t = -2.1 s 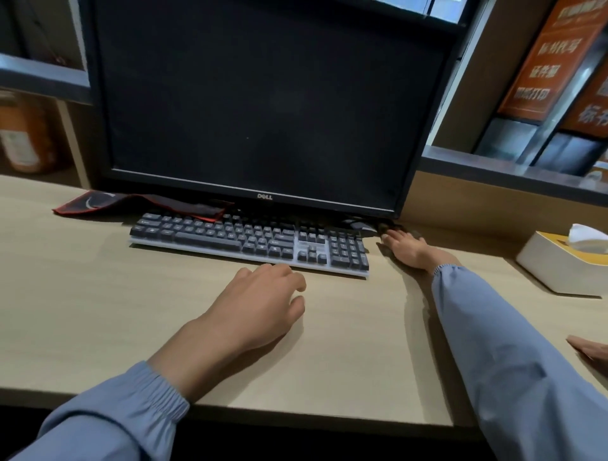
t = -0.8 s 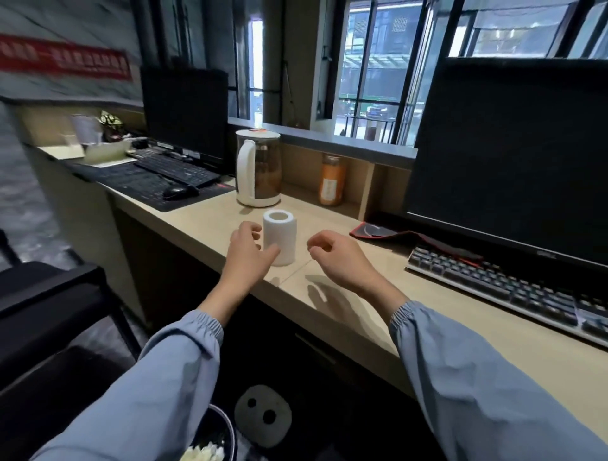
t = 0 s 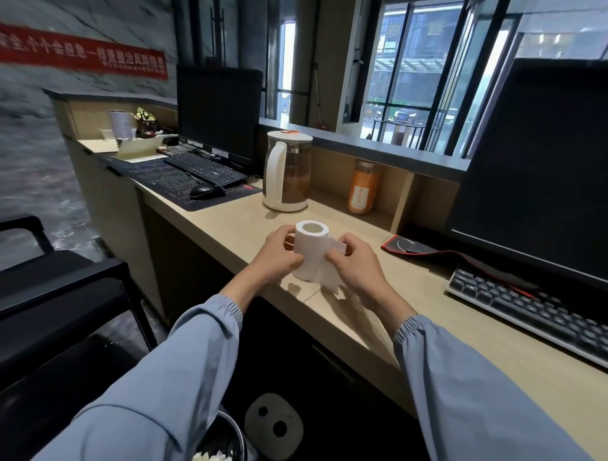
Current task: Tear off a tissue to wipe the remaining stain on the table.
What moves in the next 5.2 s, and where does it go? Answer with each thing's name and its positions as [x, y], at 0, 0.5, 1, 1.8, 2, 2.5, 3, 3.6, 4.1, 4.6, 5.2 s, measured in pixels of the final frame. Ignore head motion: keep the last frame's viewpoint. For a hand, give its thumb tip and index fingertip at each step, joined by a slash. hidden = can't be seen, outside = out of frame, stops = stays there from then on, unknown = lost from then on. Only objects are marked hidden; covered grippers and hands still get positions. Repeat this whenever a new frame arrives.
piece of white tissue: hidden [345, 257] [356, 246] [390, 257] [366, 258] [330, 298] [331, 294] [353, 286] [358, 278] [367, 269] [373, 259]
left hand: [297, 261]/[303, 231] [318, 264]/[313, 242] [321, 241]/[328, 245] [323, 252]/[306, 240] [325, 255]/[303, 230] [316, 263]/[283, 227] [294, 279]/[299, 272] [324, 267]/[336, 263] [332, 257]/[350, 259] [336, 259]/[352, 261] [339, 263]/[355, 266]
right hand: [329, 249]/[332, 252] [352, 241]/[346, 238] [382, 227]/[373, 232] [412, 220]/[408, 242] [370, 240]/[370, 248] [312, 328]/[315, 299] [322, 313]/[315, 293] [342, 306]/[333, 284] [351, 297]/[340, 280] [360, 289]/[349, 273] [365, 275]/[362, 259]

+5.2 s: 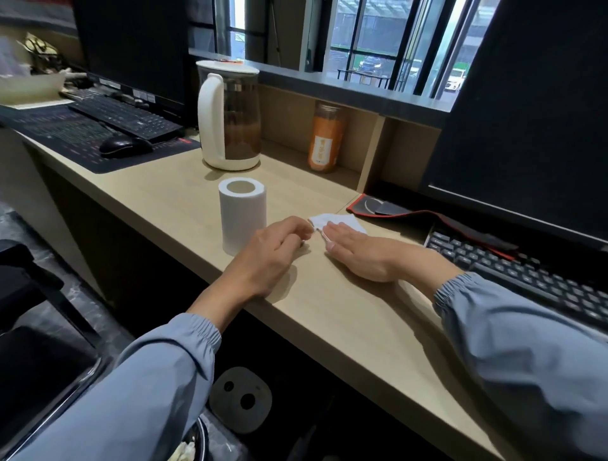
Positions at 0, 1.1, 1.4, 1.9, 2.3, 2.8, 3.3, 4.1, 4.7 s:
piece of white tissue: [336, 226] [337, 236] [325, 259] [315, 274] [307, 279] [337, 248] [369, 224] [387, 230] [390, 227]
left hand: [293, 235]/[314, 236] [295, 240]/[312, 243] [292, 237]/[307, 243] [288, 234]/[305, 241] [294, 236]/[308, 245] [299, 240]/[315, 243] [296, 241]/[312, 249] stops
right hand: [327, 246]/[323, 226] [333, 264]/[320, 242] [324, 302]/[308, 269] [298, 339]/[292, 278] [295, 340]/[290, 280] [332, 286]/[332, 252] [336, 230]/[356, 218] [342, 239]/[382, 228] [350, 229]/[375, 225]

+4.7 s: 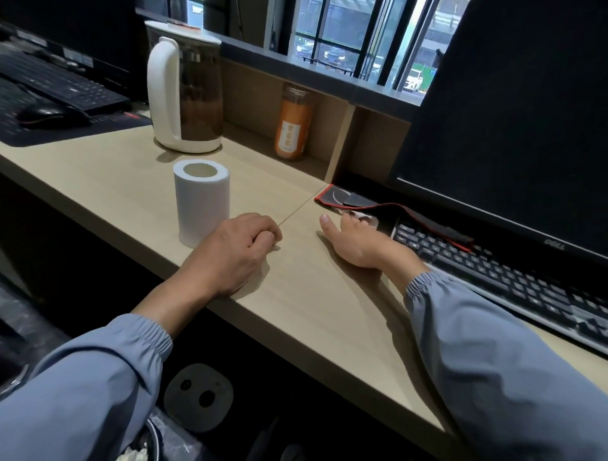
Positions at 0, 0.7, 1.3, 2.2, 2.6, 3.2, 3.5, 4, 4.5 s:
piece of white tissue: [359, 219] [314, 229] [279, 289] [374, 248] [374, 219] [377, 218] [370, 224] [374, 227] [333, 306]
right hand: [320, 220]/[344, 216] [291, 261]/[307, 240] [298, 381]/[282, 299] [329, 272]/[360, 255] [324, 214]/[366, 223] [325, 215]/[368, 225] [320, 229]/[363, 230] [315, 238]/[362, 234] [270, 401]/[319, 306]

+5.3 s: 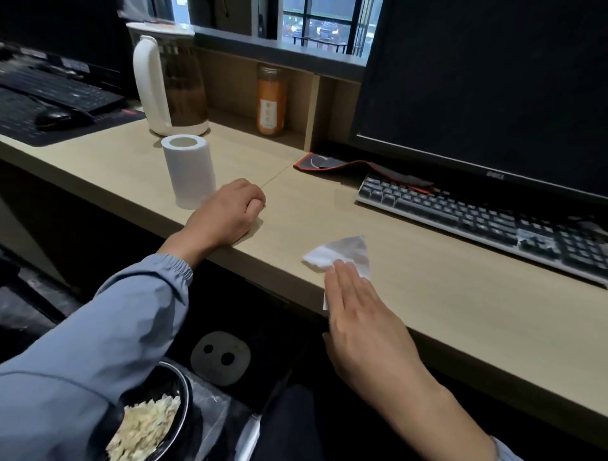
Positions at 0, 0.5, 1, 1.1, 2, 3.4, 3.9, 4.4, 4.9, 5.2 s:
piece of white tissue: [341, 258] [338, 257] [356, 203] [355, 203] [344, 265] [365, 275] [399, 214] [410, 222] [407, 218] [409, 234]
left hand: [256, 199]/[261, 204] [316, 217]/[315, 220] [311, 216]/[311, 223] [313, 216]/[313, 220] stops
right hand: [344, 346]/[346, 281] [321, 309]/[329, 257] [346, 229]/[352, 207] [345, 220]/[349, 206] [364, 318]/[340, 268] [398, 344]/[366, 284] [393, 238]/[389, 220] [428, 237]/[399, 227] [427, 225]/[403, 220] [426, 243]/[403, 242]

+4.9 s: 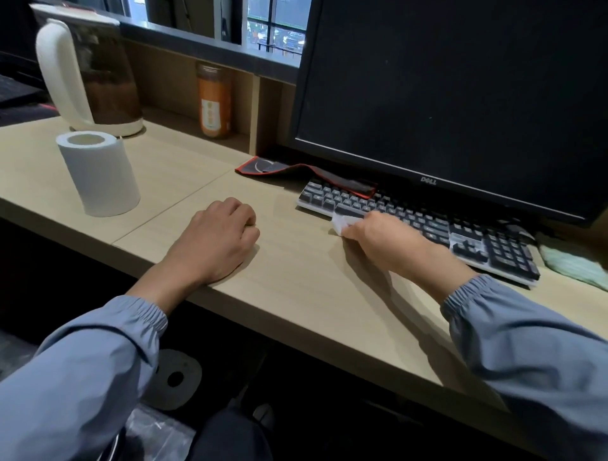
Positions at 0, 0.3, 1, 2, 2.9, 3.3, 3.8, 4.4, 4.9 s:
piece of white tissue: [345, 223] [345, 240] [328, 279] [364, 301] [386, 283] [389, 339] [409, 317] [403, 243] [428, 274]
left hand: [249, 226]/[250, 226] [250, 224]/[250, 227] [250, 225]/[249, 228] [344, 254]/[344, 255] [344, 260]/[343, 262] [344, 264]/[342, 264] [350, 265]/[346, 263] [347, 265]/[344, 262] [352, 265]/[345, 264]
right hand: [364, 231]/[341, 226] [361, 250]/[339, 249] [340, 299]/[323, 285] [381, 332]/[365, 319] [396, 301]/[383, 295] [434, 415]/[403, 357] [439, 362]/[414, 342] [429, 250]/[409, 247] [444, 286]/[431, 287]

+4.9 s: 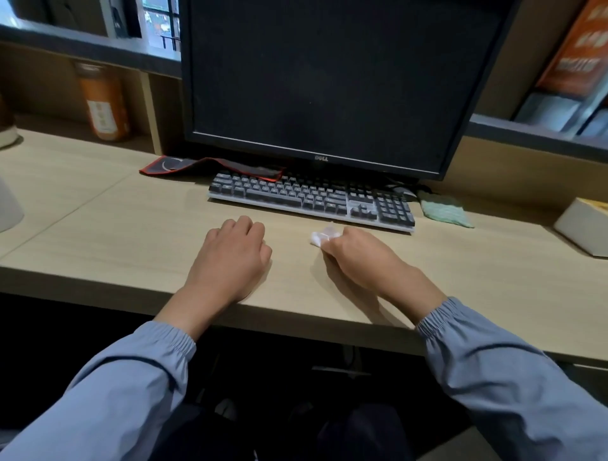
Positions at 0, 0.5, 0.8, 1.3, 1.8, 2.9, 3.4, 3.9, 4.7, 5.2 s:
piece of white tissue: [325, 236] [336, 298] [356, 305] [335, 222] [364, 230] [389, 287] [370, 227] [404, 252] [458, 318] [430, 242]
left hand: [261, 241]/[257, 242] [300, 241]/[299, 231] [321, 249]/[318, 247] [319, 249]/[317, 247] [321, 252]/[318, 249] [355, 249]/[349, 243] [357, 259]/[354, 253] [357, 261]/[354, 255] [391, 258]/[380, 249] [420, 271]/[409, 265]
right hand: [337, 243]/[329, 246] [361, 323]/[332, 297] [386, 339]/[352, 313] [352, 230]/[341, 233] [381, 236]/[363, 233] [407, 306]/[383, 291] [393, 230]/[382, 234] [422, 258]/[402, 248] [490, 351]/[445, 315] [444, 250]/[427, 241]

